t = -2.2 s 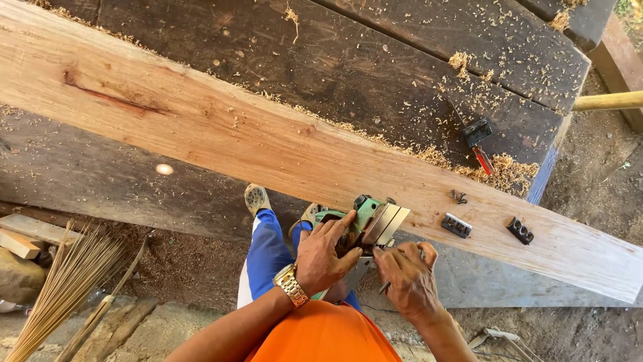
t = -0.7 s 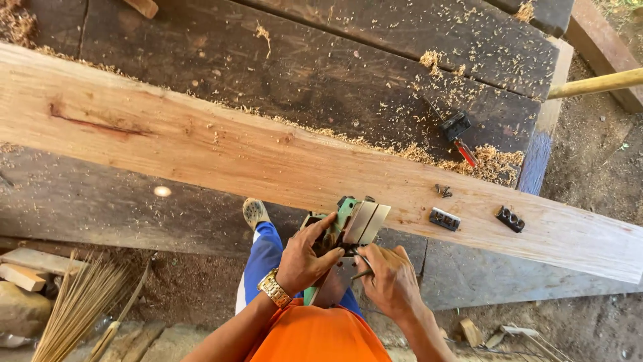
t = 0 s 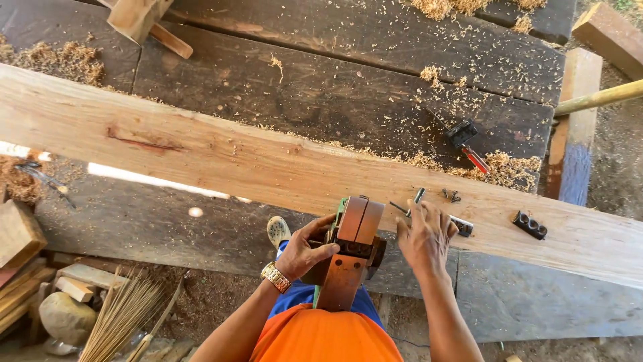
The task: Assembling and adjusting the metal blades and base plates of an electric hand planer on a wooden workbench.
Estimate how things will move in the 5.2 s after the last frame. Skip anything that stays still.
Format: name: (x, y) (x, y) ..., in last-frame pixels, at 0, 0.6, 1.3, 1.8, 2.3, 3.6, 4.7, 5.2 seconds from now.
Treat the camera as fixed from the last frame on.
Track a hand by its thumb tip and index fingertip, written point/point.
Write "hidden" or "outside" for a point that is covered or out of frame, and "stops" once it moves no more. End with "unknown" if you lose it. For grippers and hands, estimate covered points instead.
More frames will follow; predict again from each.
planer blade with silver edge: (461, 226) (461, 226) (461, 226) (461, 226) (461, 226) (451, 228) (341, 253) (340, 244)
left hand: (336, 249)/(336, 215) (330, 246)/(332, 216) (327, 241)/(328, 209) (327, 238)/(325, 210) (324, 229)/(320, 209) (310, 230)/(306, 211) (323, 258)/(317, 248) (323, 249)/(318, 241)
right hand: (399, 220)/(412, 201) (373, 251)/(373, 230) (377, 241)/(376, 226) (377, 242)/(375, 228) (401, 239)/(399, 239) (459, 240)/(462, 243) (356, 259)/(362, 263) (356, 254)/(359, 256)

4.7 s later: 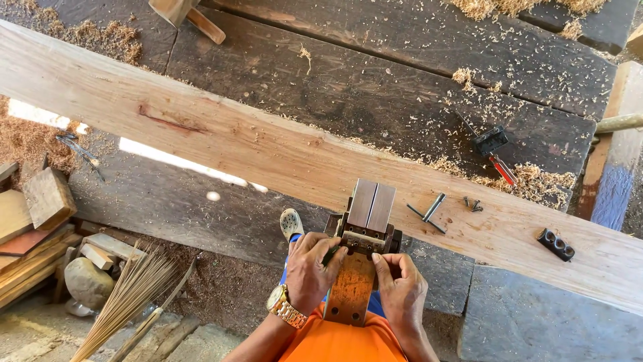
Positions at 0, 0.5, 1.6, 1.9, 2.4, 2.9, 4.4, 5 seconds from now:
right hand: (377, 257)/(383, 261) (377, 251)/(381, 255) (379, 247)/(383, 242) (380, 250)/(382, 242) (380, 252)/(381, 244) (378, 256)/(381, 249) (378, 254)/(381, 252) (428, 245)/(430, 241)

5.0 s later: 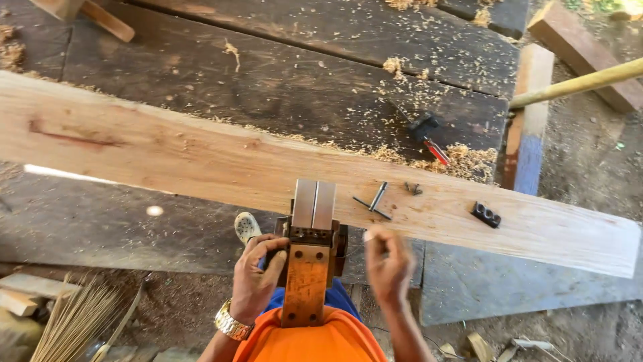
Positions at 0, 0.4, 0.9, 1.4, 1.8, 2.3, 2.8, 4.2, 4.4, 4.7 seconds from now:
black three-hole clamp plate: (486, 214) (486, 215) (510, 209) (441, 220) (309, 269) (311, 261) (312, 241) (310, 241) (316, 239) (316, 239)
left hand: (281, 253)/(284, 241) (279, 253)/(280, 238) (280, 253)/(281, 238) (279, 253)/(275, 232) (279, 261)/(270, 237) (297, 281)/(289, 272) (290, 254)/(289, 242) (290, 248)/(288, 237) (295, 241)/(283, 219) (303, 239)/(292, 216)
right hand: (373, 235)/(375, 231) (472, 210)/(509, 218) (485, 211)/(528, 220) (427, 230)/(451, 219) (312, 287)/(331, 255) (334, 264)/(341, 259) (332, 249)/(339, 248) (330, 251)/(329, 239) (368, 234)/(368, 228) (416, 204)/(420, 199)

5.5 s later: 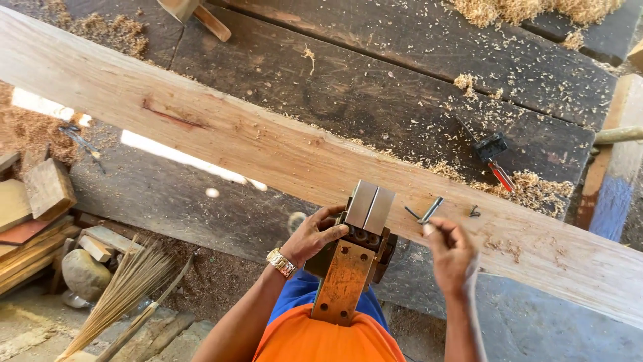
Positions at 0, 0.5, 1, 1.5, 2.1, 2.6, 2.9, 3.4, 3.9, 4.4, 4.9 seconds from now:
small dark bolt: (432, 225) (382, 242) stops
left hand: (346, 229)/(347, 208) (352, 234)/(351, 211) (358, 233)/(356, 209) (357, 234)/(355, 211) (358, 236)/(356, 213) (358, 235)/(356, 211) stops
right hand: (432, 229)/(432, 227) (389, 249)/(390, 240) (387, 249)/(387, 239) (385, 248)/(389, 241) (381, 240)/(393, 249) (384, 248)/(389, 242) (382, 244)/(395, 249) stops

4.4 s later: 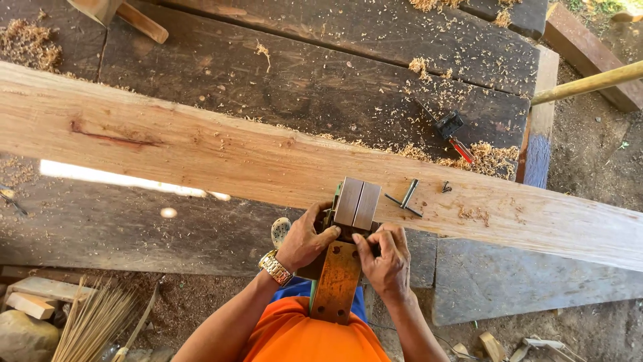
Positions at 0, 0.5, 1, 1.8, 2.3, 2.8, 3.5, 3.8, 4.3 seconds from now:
green electric hand planer: (345, 247) (345, 246) (344, 246) (336, 243) (333, 243) (335, 241) (342, 243) (344, 242) (350, 231)

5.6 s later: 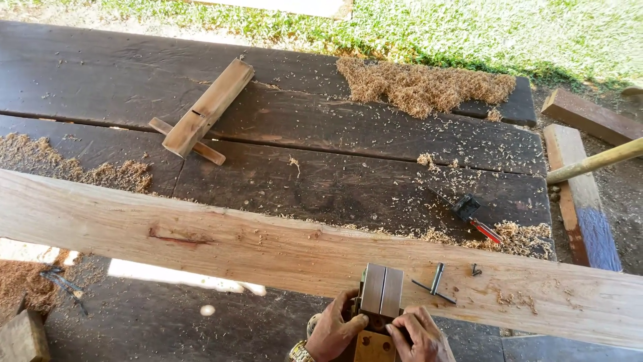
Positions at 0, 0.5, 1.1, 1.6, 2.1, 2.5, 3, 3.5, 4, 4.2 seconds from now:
green electric hand planer: (377, 318) (378, 305) (376, 306) (373, 329) (373, 335) stops
small dark bolt: (477, 271) (477, 271) (477, 271) (477, 271) (477, 271) (477, 271) (470, 270) (382, 313) (353, 318) (352, 318)
right hand: (391, 327)/(397, 324) (389, 318)/(399, 319) (390, 324)/(395, 321) (392, 326)/(395, 319) (390, 327)/(394, 321) (475, 282)/(477, 282) (476, 272)/(477, 272) (393, 320)/(392, 313) (366, 323)/(364, 313) (367, 323)/(364, 312)

